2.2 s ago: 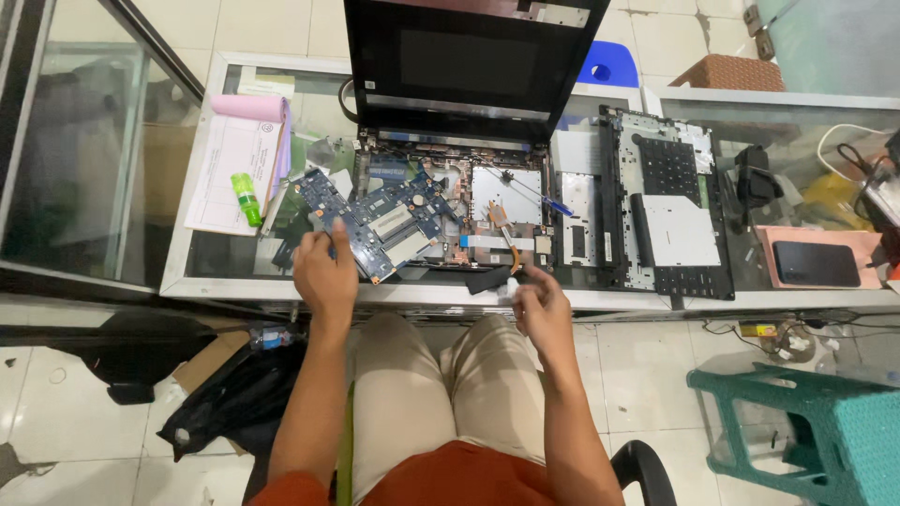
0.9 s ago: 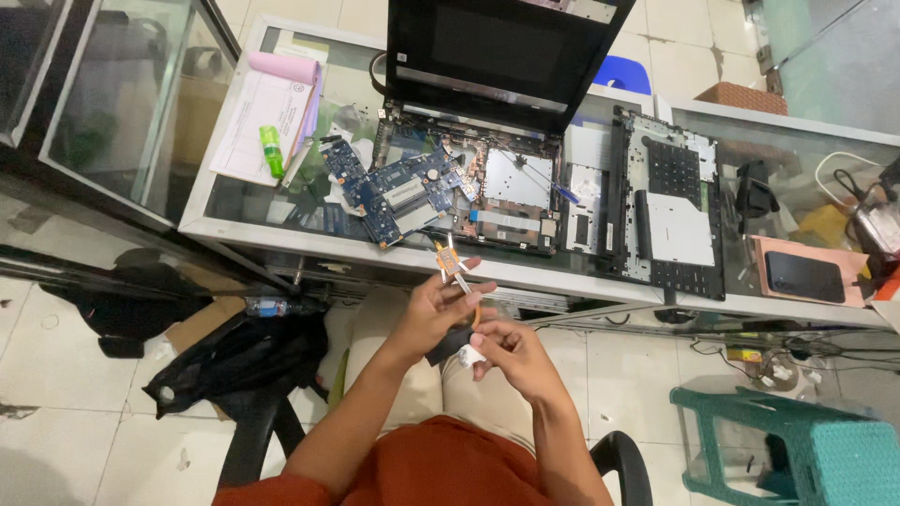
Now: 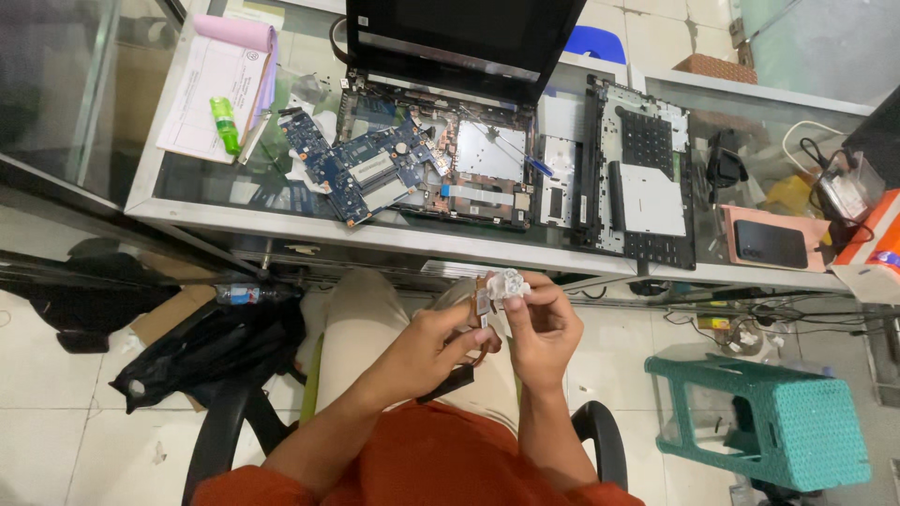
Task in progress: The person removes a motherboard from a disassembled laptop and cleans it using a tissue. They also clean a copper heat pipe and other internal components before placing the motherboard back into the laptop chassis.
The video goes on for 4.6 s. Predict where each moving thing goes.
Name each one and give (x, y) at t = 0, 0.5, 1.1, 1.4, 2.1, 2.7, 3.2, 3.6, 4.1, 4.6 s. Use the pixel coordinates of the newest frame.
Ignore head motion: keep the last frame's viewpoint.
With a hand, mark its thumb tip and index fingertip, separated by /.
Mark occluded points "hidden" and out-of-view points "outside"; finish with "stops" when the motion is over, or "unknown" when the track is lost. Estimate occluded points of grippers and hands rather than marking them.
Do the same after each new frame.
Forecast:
copper heat pipe with black fins: (478, 335) (473, 327) (480, 321) (479, 318) (472, 308) (470, 297) (467, 303) (463, 302) (464, 304) (471, 310)
small crumpled tissue wad: (505, 288) (506, 279) (514, 274) (503, 270) (487, 274) (501, 275) (496, 251) (482, 253) (486, 256) (491, 251)
left hand: (489, 335)/(494, 332) (480, 318)/(479, 269) (481, 316)/(491, 269) (481, 312)/(492, 263) (476, 302)/(488, 255) (471, 290)/(481, 244) (468, 296)/(478, 246) (462, 297)/(473, 249) (468, 305)/(478, 254) (472, 301)/(484, 255)
right hand: (510, 299)/(518, 298) (507, 291)/(520, 279) (509, 278)/(522, 270) (501, 269)/(508, 272) (493, 270)/(490, 276) (498, 276)/(505, 268) (499, 257)/(510, 245) (486, 274)/(495, 253) (484, 272)/(504, 251) (491, 263)/(495, 251)

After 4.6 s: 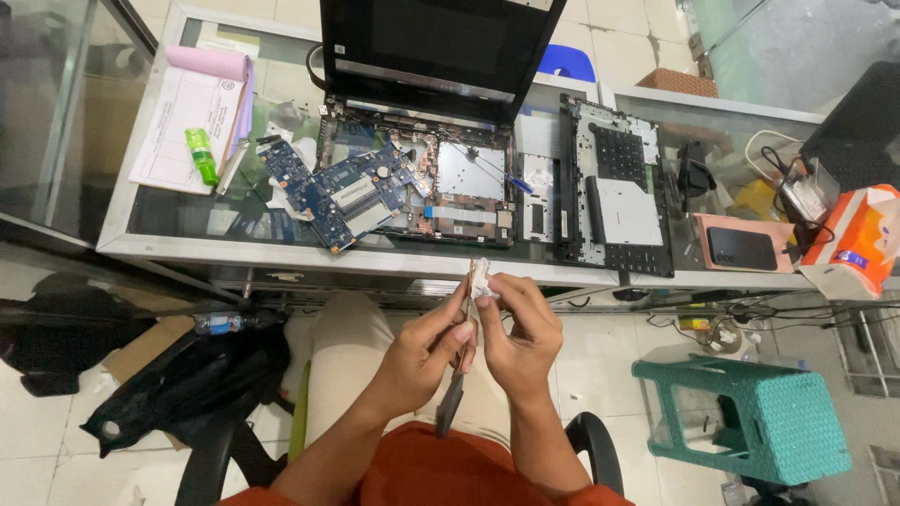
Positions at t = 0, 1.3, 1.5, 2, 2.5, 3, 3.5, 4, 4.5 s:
small crumpled tissue wad: (481, 278) (482, 290) (484, 279) (482, 284) (480, 278) (469, 287) (489, 271) (473, 291) (481, 310)
right hand: (481, 291)/(485, 278) (488, 297)/(485, 288) (488, 285)/(486, 278) (487, 292)/(484, 285) (488, 284)/(484, 277) (480, 293)/(474, 285) (495, 278)/(491, 271) (481, 300)/(476, 291) (493, 307)/(489, 301)

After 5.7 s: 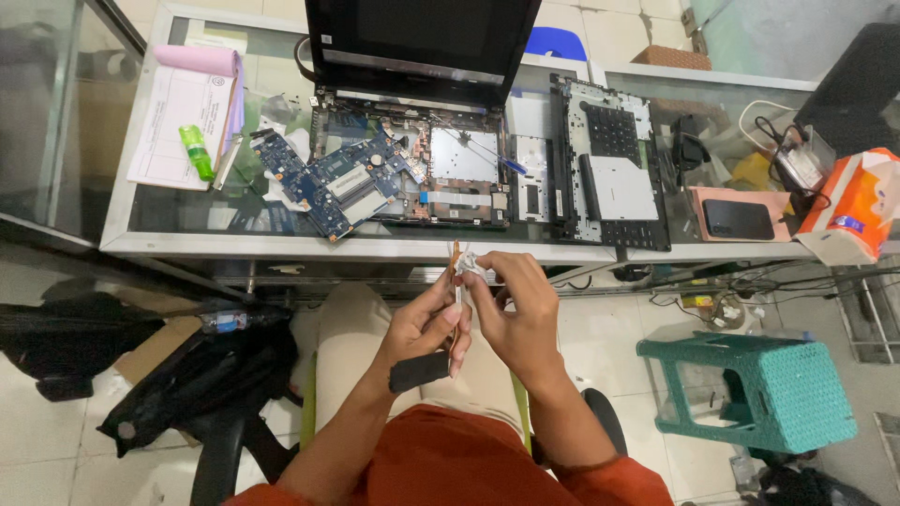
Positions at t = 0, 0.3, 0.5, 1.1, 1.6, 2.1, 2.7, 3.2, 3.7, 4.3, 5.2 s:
blue laptop motherboard: (339, 180) (339, 180) (339, 180) (339, 180) (339, 180) (339, 180) (339, 180) (339, 180) (319, 176) (334, 186) (341, 179)
copper heat pipe with black fins: (456, 315) (461, 318) (464, 320) (461, 320) (444, 316) (417, 304) (312, 255) (243, 234) (233, 212) (252, 210) (277, 202)
small crumpled tissue wad: (471, 266) (472, 282) (481, 267) (478, 245) (453, 286) (426, 269) (465, 203) (318, 146) (297, 107) stops
left hand: (457, 310)/(463, 262) (461, 316)/(470, 271) (462, 322)/(472, 274) (459, 318)/(467, 273) (445, 313)/(455, 268) (416, 301)/(421, 259) (314, 253)/(302, 220) (242, 227)/(228, 206) (225, 211)/(212, 190) (248, 207)/(253, 187) (269, 193)/(272, 174)
right hand: (470, 272)/(478, 262) (475, 283)/(481, 279) (486, 275)/(489, 273) (485, 248)/(492, 246) (458, 282)/(460, 278) (419, 268)/(422, 265) (456, 197)/(468, 191) (310, 142)/(315, 131) (331, 222)/(317, 139) (301, 153)/(302, 137) (310, 96)/(314, 100)

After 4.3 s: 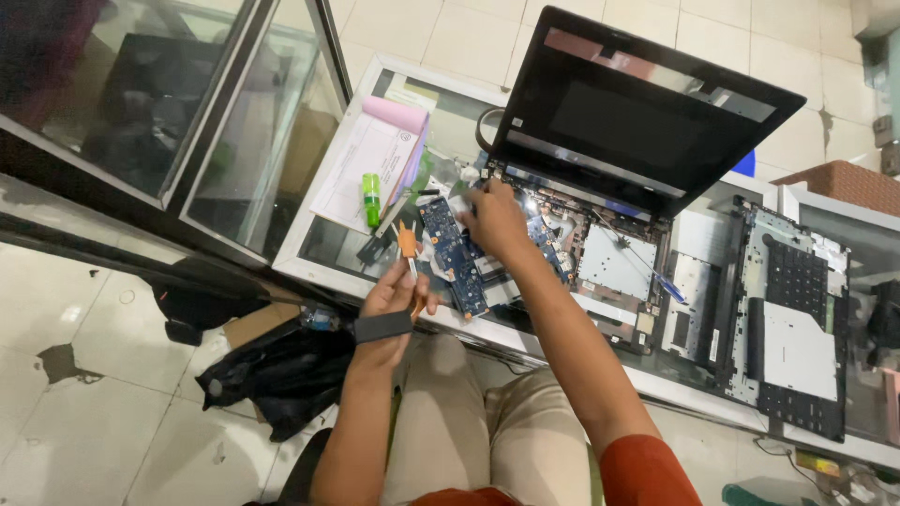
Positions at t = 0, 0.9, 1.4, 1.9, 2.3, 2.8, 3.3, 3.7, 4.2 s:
copper heat pipe with black fins: (412, 278) (437, 277) (451, 280) (456, 267) (451, 276) (531, 382) (552, 402) (557, 411) (561, 428)
white tissue sheet: (460, 205) (471, 201) (493, 184) (563, 230) (537, 337) (588, 375) (611, 375) (597, 392) (617, 395)
left hand: (411, 277)/(418, 255) (434, 270)/(439, 248) (446, 275)/(423, 246) (442, 264)/(423, 238) (447, 271)/(449, 249) (521, 384)/(522, 324) (546, 407)/(546, 347) (555, 408)/(560, 364) (561, 430)/(553, 368)
right hand: (460, 221)/(465, 205) (492, 179)/(490, 179) (542, 163)/(539, 161) (625, 216)/(626, 201) (536, 344)/(570, 285) (617, 365)/(603, 351) (633, 391)/(641, 350) (620, 392)/(609, 370) (621, 398)/(622, 380)

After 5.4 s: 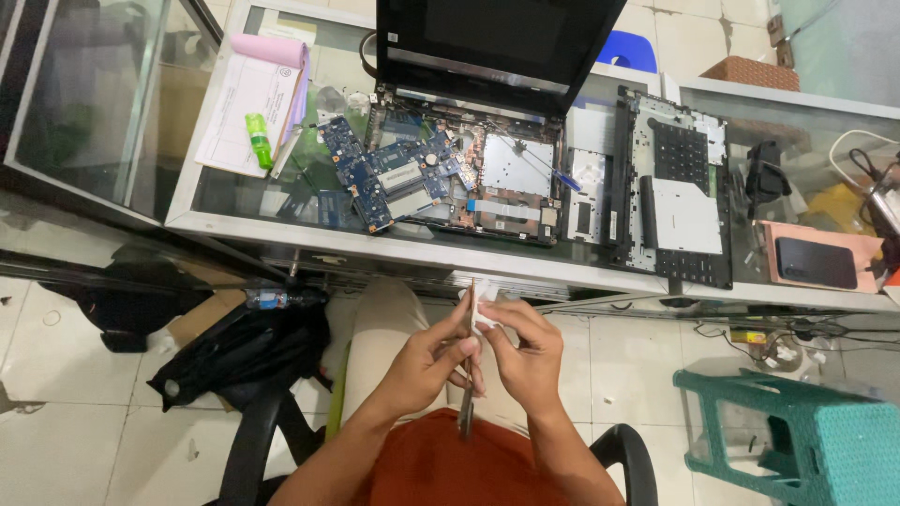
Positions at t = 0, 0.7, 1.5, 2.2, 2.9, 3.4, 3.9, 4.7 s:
blue laptop motherboard: (394, 173) (394, 173) (398, 178) (413, 174) (452, 240) (419, 263) (479, 248) (481, 208)
copper heat pipe with black fins: (468, 354) (305, 210) (311, 170) stops
white tissue sheet: (485, 301) (490, 268) (542, 241) (563, 232) (479, 230) (597, 204) (610, 154) (589, 155)
left hand: (474, 346)/(476, 291) (296, 198)/(289, 178) (370, 173)/(337, 179) (389, 182)/(349, 162) (447, 258)/(430, 253) (395, 264)/(383, 268) (424, 229)/(424, 228) (448, 201)/(428, 197)
right hand: (483, 321)/(481, 310) (490, 267)/(489, 250) (543, 247)/(554, 230) (558, 238)/(576, 225) (475, 239)/(472, 226) (591, 214)/(594, 198) (611, 169)/(612, 153) (504, 268)/(503, 200)

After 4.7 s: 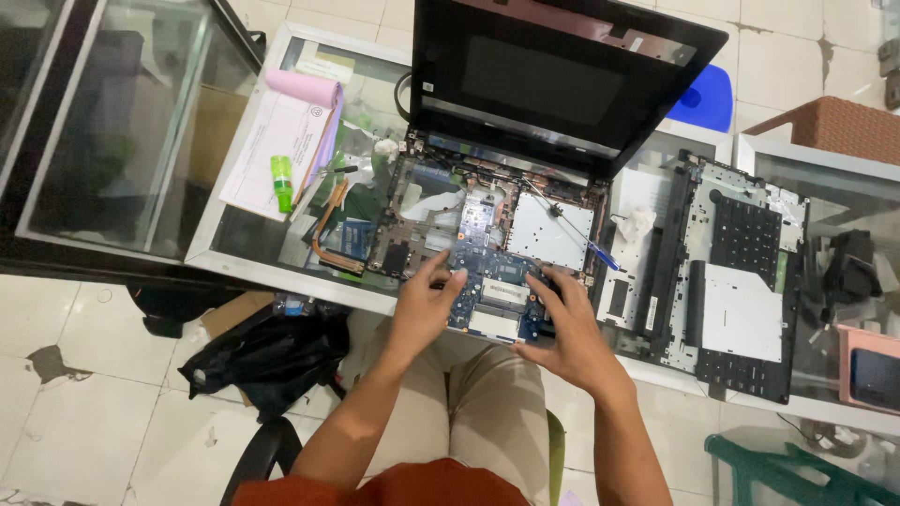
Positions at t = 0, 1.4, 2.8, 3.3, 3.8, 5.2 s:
copper heat pipe with black fins: (326, 225) (326, 252) (477, 447) (513, 485) (510, 457) (478, 420)
left hand: (464, 274)/(445, 259) (317, 243)/(313, 240) (467, 472)/(459, 457) (459, 482)/(457, 488) (483, 479)/(485, 463) (466, 423)/(468, 414)
right hand: (517, 352)/(524, 278) (534, 384)/(561, 348) (479, 468)/(481, 436) outside/(492, 488) (498, 469)/(497, 454) (519, 424)/(519, 410)

